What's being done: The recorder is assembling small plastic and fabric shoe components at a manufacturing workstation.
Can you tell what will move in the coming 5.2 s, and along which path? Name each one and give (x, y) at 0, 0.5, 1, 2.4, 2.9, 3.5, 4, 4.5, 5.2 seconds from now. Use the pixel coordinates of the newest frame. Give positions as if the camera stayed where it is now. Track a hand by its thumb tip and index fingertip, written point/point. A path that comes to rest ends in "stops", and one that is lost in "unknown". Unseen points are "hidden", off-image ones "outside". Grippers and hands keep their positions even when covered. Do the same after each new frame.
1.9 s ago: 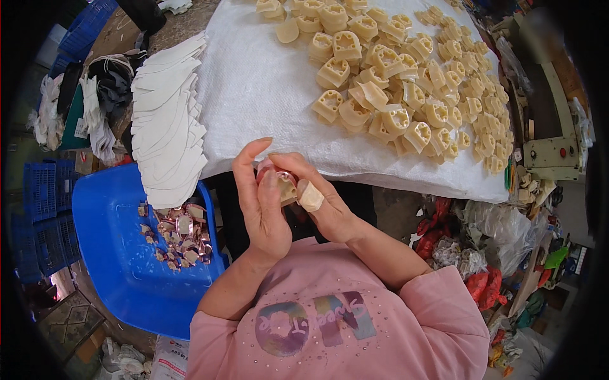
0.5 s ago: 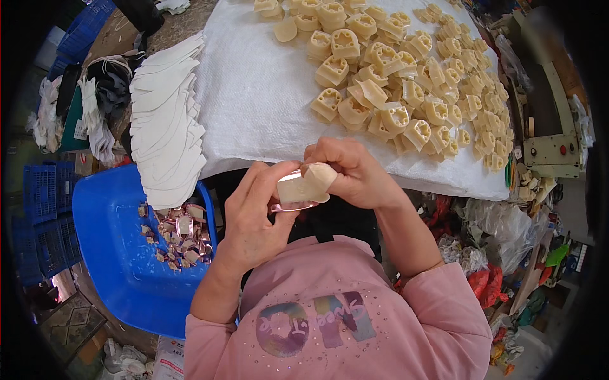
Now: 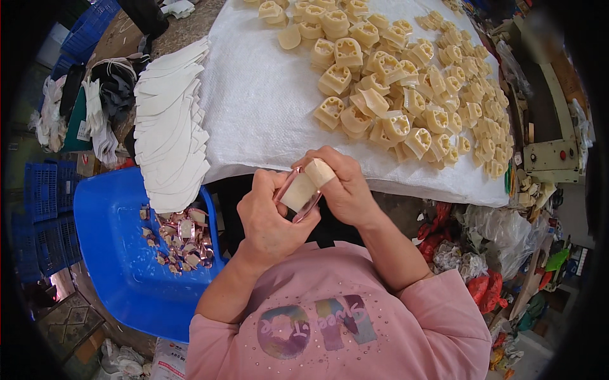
plastic heel wrapped in pink foil: (299, 193) (292, 187) (288, 178) hidden hidden hidden hidden hidden hidden
small bunch of pink-and-white strips: hidden hidden hidden hidden hidden hidden (172, 38) outside outside
left hand: (315, 200)/(290, 183) (309, 190)/(282, 179) (295, 194)/(295, 186) (168, 157)/(161, 141) (182, 141)/(176, 124) (185, 140)/(176, 125) (182, 143)/(175, 125) (181, 148)/(171, 127) (154, 57)/(179, 42)
right hand: (306, 174)/(295, 174) (304, 171)/(293, 160) (293, 182)/(288, 163) (200, 88)/(185, 81) (195, 89)/(181, 90) (185, 94)/(175, 92) (196, 37)/(195, 31) outside outside

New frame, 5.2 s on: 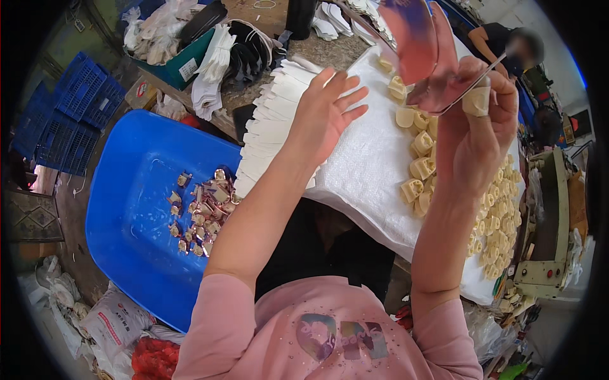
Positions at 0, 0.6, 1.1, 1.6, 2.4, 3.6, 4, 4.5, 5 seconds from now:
small bunch of pink-and-white strips: (426, 55) (290, 138) (284, 147) (292, 121) (298, 138) hidden hidden hidden hidden
white-backed pink foil strip: hidden hidden hidden (285, 219) (351, 196) (377, 224) (379, 219) (382, 208) (441, 222)
white-backed pink foil strip: hidden hidden hidden hidden hidden hidden hidden (368, 211) (293, 159)
left hand: (337, 70)/(347, 69) (242, 77)/(287, 73) (250, 89)/(282, 88) (276, 117)/(277, 77) (341, 193)/(349, 184) (362, 229)/(384, 206) (362, 229)/(378, 210) (370, 210)/(372, 202) (265, 147)/(266, 129)
right hand: (481, 84)/(484, 72) (328, 172)/(327, 165) (302, 181)/(301, 175) (324, 232)/(323, 233) (358, 204)/(363, 199) (382, 234)/(382, 227) (381, 230)/(377, 227) (373, 234)/(376, 224) (464, 235)/(460, 227)

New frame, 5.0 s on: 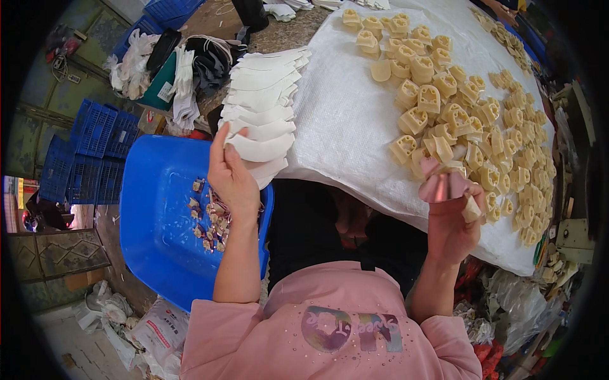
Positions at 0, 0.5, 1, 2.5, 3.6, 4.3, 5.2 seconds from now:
white-backed pink foil strip: (443, 186) (397, 191) (423, 191) (328, 168) (343, 182) (347, 185) (362, 199)
white-backed pink foil strip: hidden (368, 168) (302, 151) hidden hidden hidden hidden
beige plastic heel block: hidden hidden hidden (403, 147) (371, 205) (367, 198) (367, 201)
left hand: (228, 143)/(230, 126) (292, 165)/(289, 139) (279, 150)/(278, 124) (322, 164)/(338, 159) (341, 192)/(363, 178) (348, 194)/(358, 180) (354, 202)/(356, 186)
right hand: (475, 199)/(469, 190) (429, 202)/(423, 193) (465, 200)/(458, 192) (412, 158)/(409, 148) (373, 203)/(384, 195) (372, 200)/(379, 193) (377, 209)/(375, 202)

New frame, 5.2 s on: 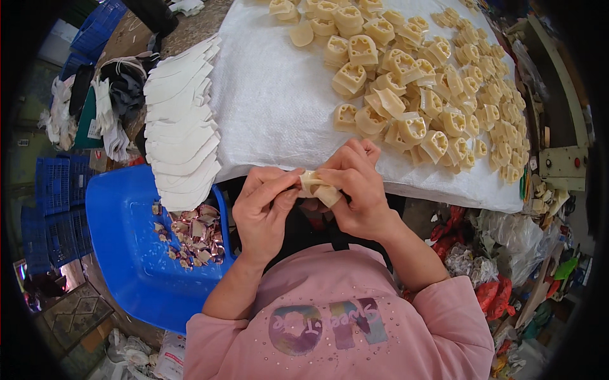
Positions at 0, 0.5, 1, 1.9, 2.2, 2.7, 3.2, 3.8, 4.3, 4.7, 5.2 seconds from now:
white-backed pink foil strip: (306, 184) (305, 196) (295, 158) (317, 188) (320, 212) (320, 190) (319, 189) (306, 195) (310, 195) (307, 192) (302, 180)
beige plastic heel block: (312, 184) (309, 199) (281, 177) (315, 188) (317, 211) (315, 184) (323, 192) (320, 192) (319, 205) (315, 202) (308, 188)
left hand: (297, 190)/(295, 171) (307, 191)/(298, 194) (281, 189)/(275, 189) (305, 198)/(304, 196) (315, 213)/(310, 219) (311, 185)/(303, 180) (320, 190)/(311, 185) (297, 189)/(311, 157) (297, 196)/(307, 153) (299, 200)/(299, 159) (295, 192)/(294, 149)
right hand: (328, 189)/(320, 183) (326, 206)/(316, 203) (318, 214)/(322, 194) (339, 189)/(321, 180) (326, 212)/(312, 183) (328, 182)/(317, 171) (321, 185)/(327, 180) (323, 198)/(323, 164) (317, 171)/(302, 177) (312, 195)/(295, 183) (318, 184)/(299, 166)

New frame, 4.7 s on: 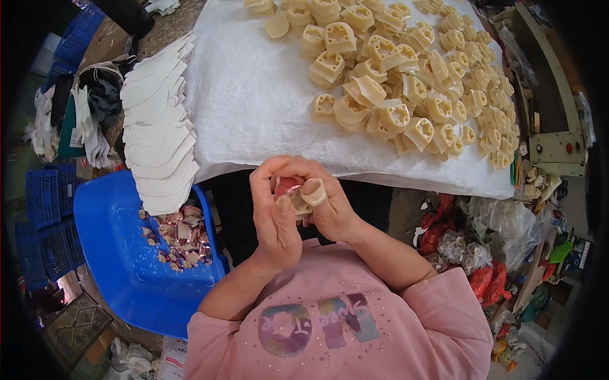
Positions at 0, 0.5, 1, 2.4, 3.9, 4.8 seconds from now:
fanned stack of white strips: (158, 125) (158, 125) (158, 125) (158, 125) (149, 135) (221, 111)
white-backed pink foil strip: (287, 187) (281, 175) (284, 181) (296, 180) hidden hidden
beige plastic heel block: (296, 198) (288, 184) (288, 187) (296, 187) hidden hidden
left hand: (277, 197)/(278, 154) (273, 188)/(272, 144) (303, 219)/(261, 140) (313, 183)/(283, 170) (195, 183)/(185, 163) (212, 162)/(186, 143)
right hand: (293, 191)/(275, 178) (298, 179)/(278, 161) (287, 187)/(289, 166) (319, 160)/(292, 163) (209, 128)/(186, 124) (277, 134)/(272, 108)

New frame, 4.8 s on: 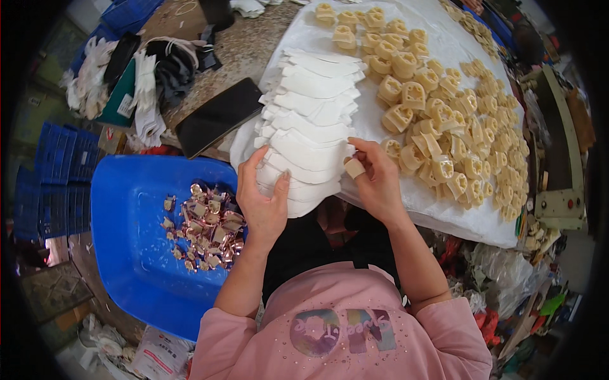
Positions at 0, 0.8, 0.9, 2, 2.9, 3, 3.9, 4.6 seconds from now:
white-backed pink foil strip: hidden hidden hidden hidden hidden hidden (305, 174) (353, 200)
left hand: (284, 175)/(262, 151) (280, 192)/(281, 182) (280, 192)/(282, 182) (287, 193)/(287, 181) (287, 193)/(285, 180) (288, 194)/(287, 179) (283, 193)/(287, 170) (345, 228)/(355, 204)
right hand: (350, 165)/(352, 141) (317, 170)/(305, 153) (314, 168)/(302, 153) (294, 153)/(285, 140) (283, 147)/(280, 137) (294, 140)/(291, 131) (312, 164)/(311, 154) (384, 226)/(389, 219)

